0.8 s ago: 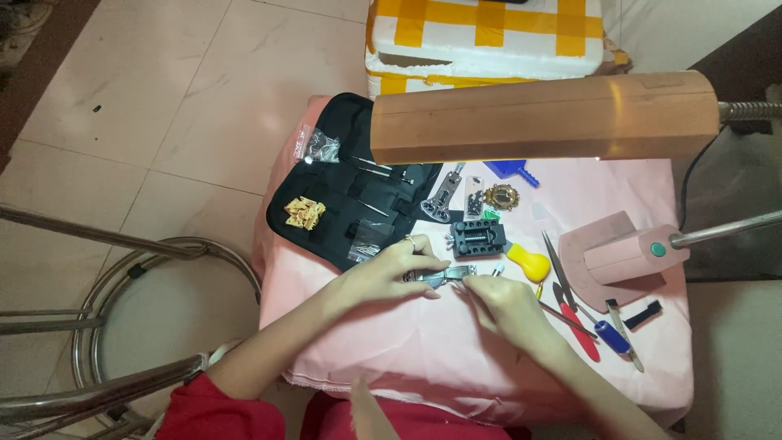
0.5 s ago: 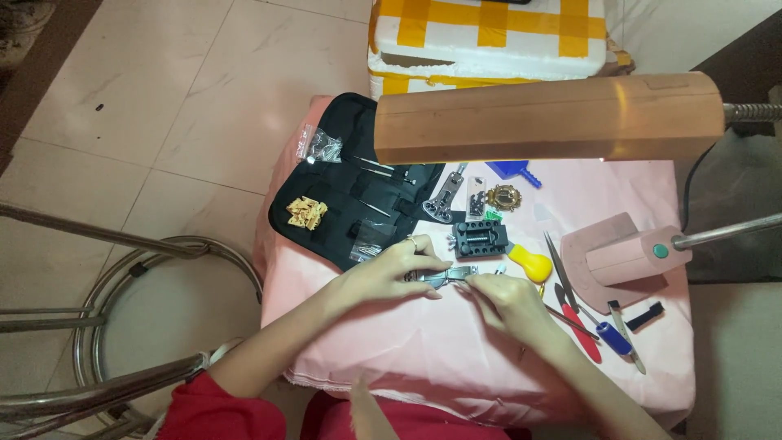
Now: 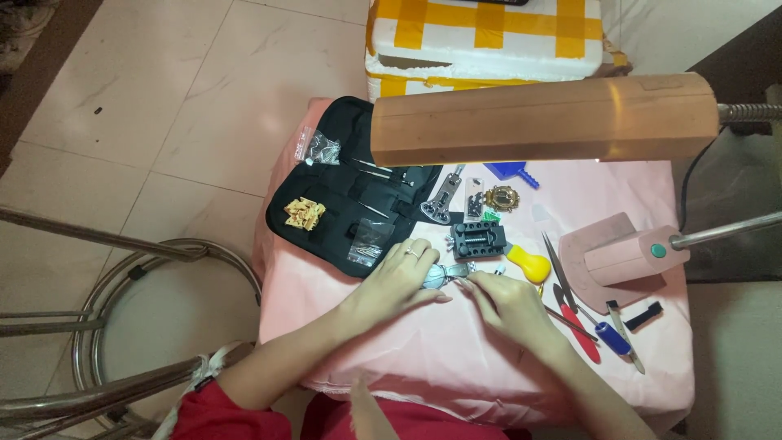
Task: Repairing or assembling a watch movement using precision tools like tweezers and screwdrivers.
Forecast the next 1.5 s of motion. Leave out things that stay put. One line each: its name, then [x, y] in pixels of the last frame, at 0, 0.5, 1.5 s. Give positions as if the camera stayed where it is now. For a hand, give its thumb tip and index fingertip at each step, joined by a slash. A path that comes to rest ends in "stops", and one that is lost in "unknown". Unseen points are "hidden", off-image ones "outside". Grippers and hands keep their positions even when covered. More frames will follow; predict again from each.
left hand: [446, 302]/[439, 262] [444, 283]/[448, 268] [444, 280]/[446, 291]
right hand: [469, 287]/[464, 285] [474, 285]/[468, 283] [473, 311]/[472, 303]

